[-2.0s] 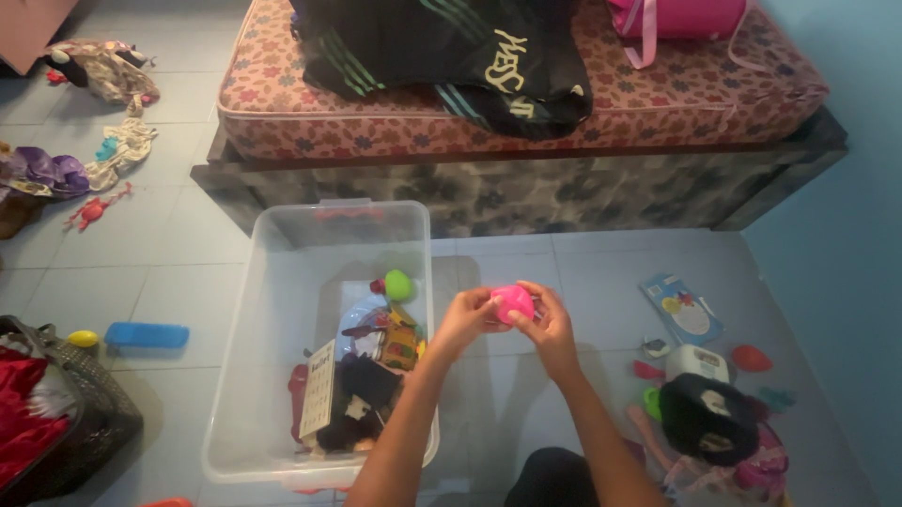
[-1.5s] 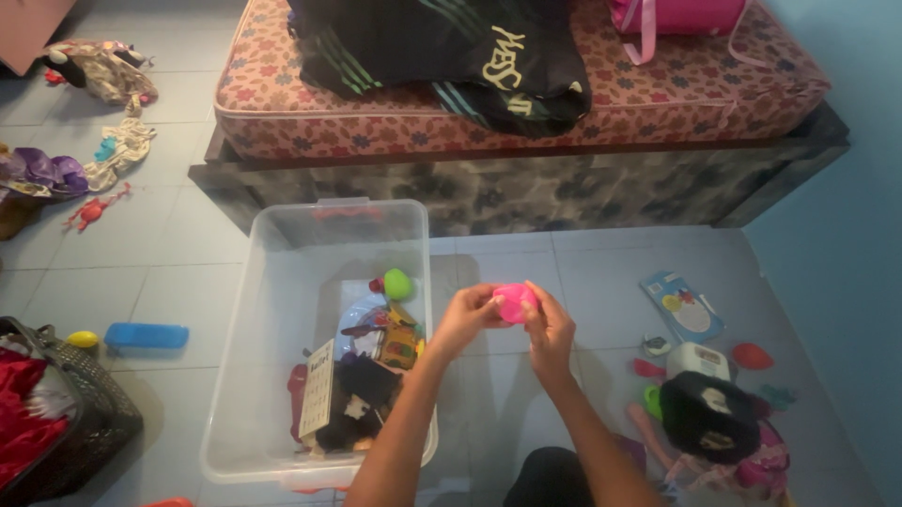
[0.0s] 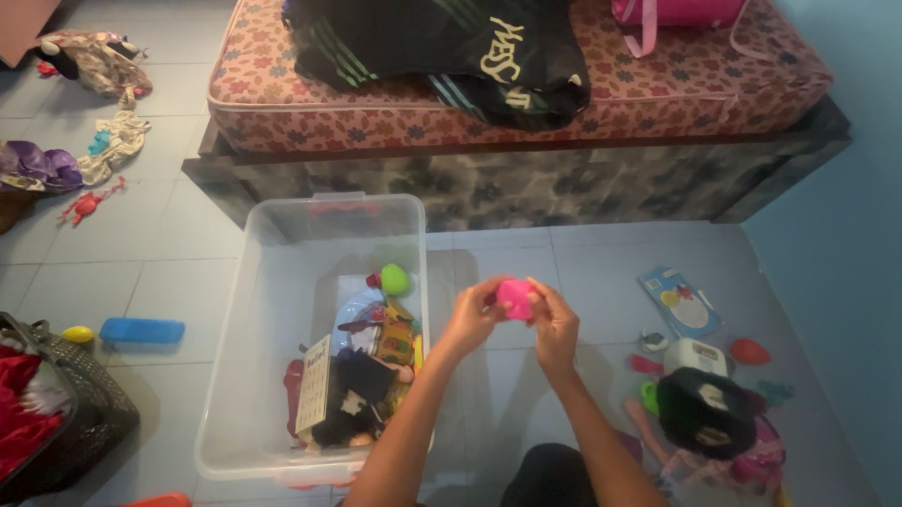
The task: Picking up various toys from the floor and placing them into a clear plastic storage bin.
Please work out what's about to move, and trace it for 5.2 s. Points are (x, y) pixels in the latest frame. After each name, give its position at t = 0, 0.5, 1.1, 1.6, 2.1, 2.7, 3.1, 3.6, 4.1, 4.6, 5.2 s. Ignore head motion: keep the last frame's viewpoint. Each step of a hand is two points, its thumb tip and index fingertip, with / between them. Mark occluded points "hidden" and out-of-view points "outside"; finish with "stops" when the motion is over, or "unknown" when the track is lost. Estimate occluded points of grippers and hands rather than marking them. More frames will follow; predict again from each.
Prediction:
small round pink plastic toy: (516, 299) (512, 289) (521, 296) (514, 302) (517, 317) (403, 290) (368, 336) (375, 359) (341, 338) stops
left hand: (507, 306)/(513, 282) (495, 282)/(509, 268) (503, 288)/(523, 276) (490, 280)/(522, 283) (504, 291)/(539, 292) (400, 287)/(403, 272) (369, 334)/(369, 313) (332, 329)/(331, 341) (357, 330)/(356, 338) (442, 297)/(427, 270) (550, 358)/(557, 347)
right hand: (531, 295)/(529, 281) (533, 309)/(531, 285) (534, 295)/(535, 283) (531, 299)/(531, 291) (531, 305)/(527, 298) (522, 304)/(515, 304) (368, 359)/(366, 318) (377, 368)/(378, 357) (379, 364)/(373, 354) (460, 321)/(456, 311) (636, 343)/(644, 332)

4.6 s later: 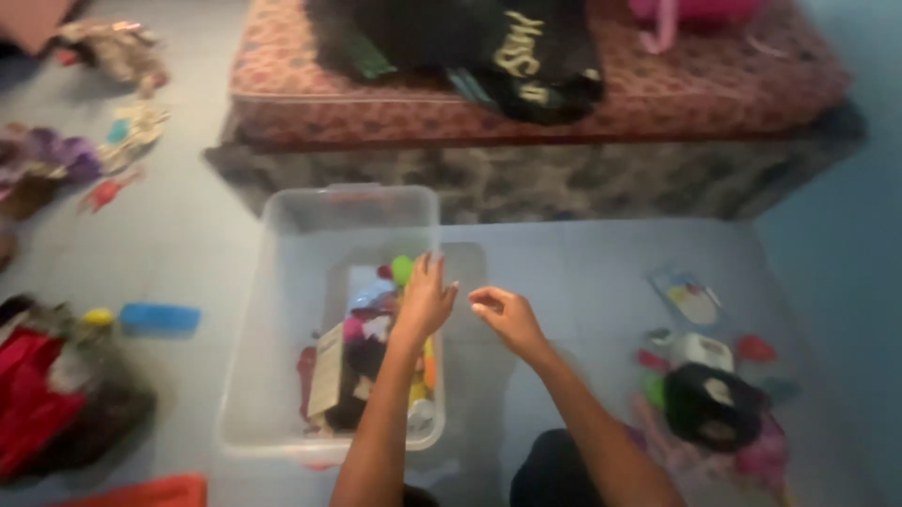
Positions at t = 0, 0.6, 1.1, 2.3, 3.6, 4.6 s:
black furry toy with white cube base: (709, 393) (709, 393) (733, 387) (711, 373) (589, 293) (520, 305)
left hand: (456, 286)/(442, 259) (561, 348)/(568, 337) (625, 407)/(633, 399) (656, 400)/(649, 403) (517, 284)/(543, 276) (484, 284)/(491, 247)
right hand: (474, 309)/(470, 299) (646, 335)/(654, 324) (681, 387)/(731, 388) (739, 417)/(723, 404) (561, 372)/(610, 322) (545, 353)/(558, 290)

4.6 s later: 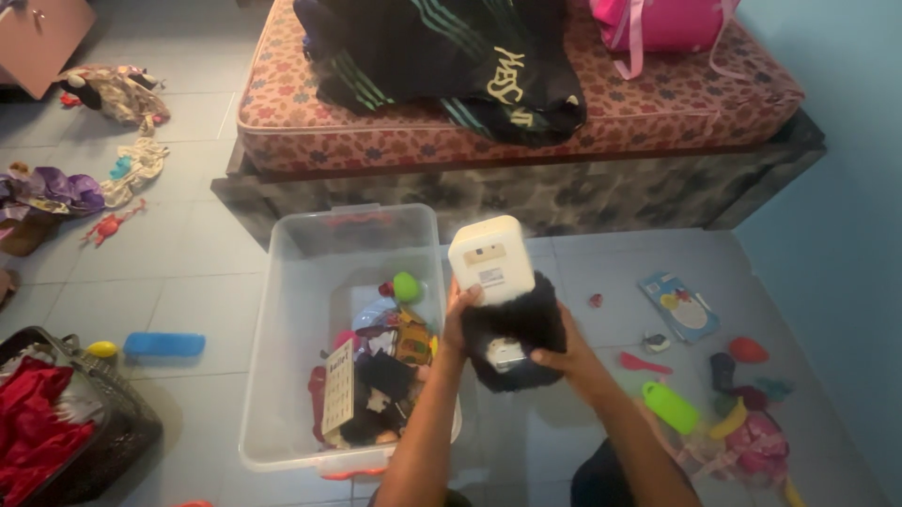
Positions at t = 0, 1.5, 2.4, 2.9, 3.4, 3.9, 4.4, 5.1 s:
black furry toy with white cube base: (505, 301) (478, 295) (491, 304) (497, 302) (495, 312) (497, 295) (504, 299) (464, 303)
left hand: (472, 290)/(478, 257) (428, 282)/(451, 268) (484, 282)/(474, 250) (488, 273)/(472, 247) (417, 289)/(454, 260) (436, 266)/(442, 241) (450, 265)/(459, 251) (363, 240)/(409, 234)
right hand: (532, 353)/(543, 295) (504, 342)/(551, 298) (513, 359)/(533, 297) (513, 352)/(538, 300) (566, 305)/(515, 298) (556, 340)/(540, 314) (545, 356)/(554, 314) (491, 382)/(514, 301)

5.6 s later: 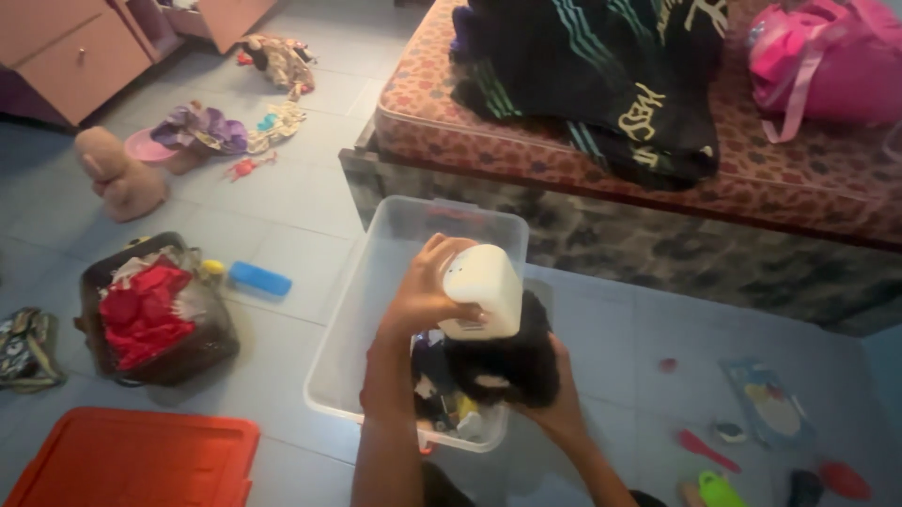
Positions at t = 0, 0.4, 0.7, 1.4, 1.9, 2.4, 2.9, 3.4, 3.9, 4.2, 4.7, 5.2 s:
black furry toy with white cube base: (493, 321) (452, 278) (434, 273) (428, 272) (425, 274) (419, 267) stops
square purple and white picture card: hidden hidden hidden hidden hidden outside outside outside outside outside outside (781, 474)
left hand: (483, 317)/(478, 254) (460, 286)/(445, 227) (442, 276)/(438, 226) (427, 267)/(428, 238) (422, 268)/(421, 234) (542, 307)/(538, 266) (558, 352)/(560, 338) (604, 414)/(607, 393) outside/(657, 491) outside outside (703, 443)/(743, 462)
right hand: (506, 400)/(543, 332) (501, 371)/(518, 338) (503, 377)/(517, 348) (513, 375)/(525, 350) (506, 375)/(523, 347) (495, 363)/(510, 348) (552, 384)/(568, 356) (638, 452)/(663, 417) outside outside outside outside

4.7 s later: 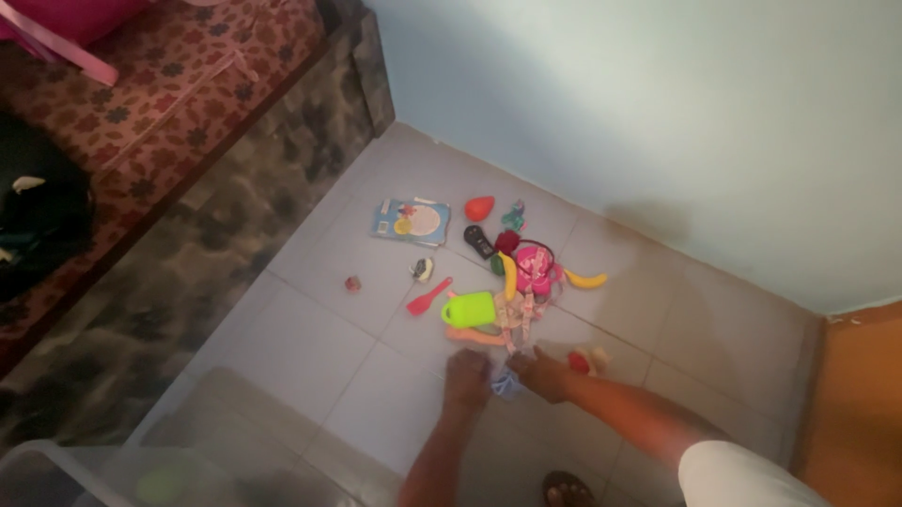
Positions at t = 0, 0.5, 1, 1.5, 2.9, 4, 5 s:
square purple and white picture card: (465, 359) (435, 332) (396, 338) (378, 330) (321, 366) outside hidden
lavender toy sunglasses: (506, 382) (503, 390) (466, 308) (430, 293) (349, 311) outside outside
left hand: (482, 374)/(482, 359) (413, 336)/(441, 307) (388, 330)/(411, 302) (391, 323)/(393, 302) (328, 331)/(340, 317) outside (189, 505)/(195, 499)
right hand: (540, 386)/(524, 379) (531, 394)/(519, 387) (485, 321)/(476, 303) (448, 307)/(428, 290) (363, 303)/(352, 283) outside outside

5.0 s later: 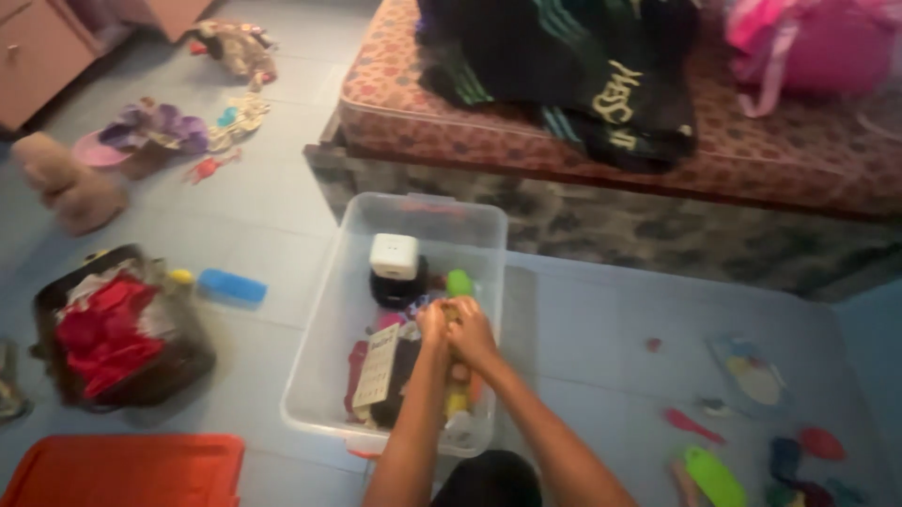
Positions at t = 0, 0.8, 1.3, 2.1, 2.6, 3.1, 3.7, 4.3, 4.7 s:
left hand: (438, 300)/(439, 301) (687, 362)/(676, 338) (735, 469)/(739, 452) outside outside outside (787, 501)/(796, 504) (806, 485)/(821, 490) (809, 478)/(818, 472)
right hand: (454, 326)/(452, 305) (709, 398)/(737, 376) outside/(838, 503) outside outside outside outside outside outside

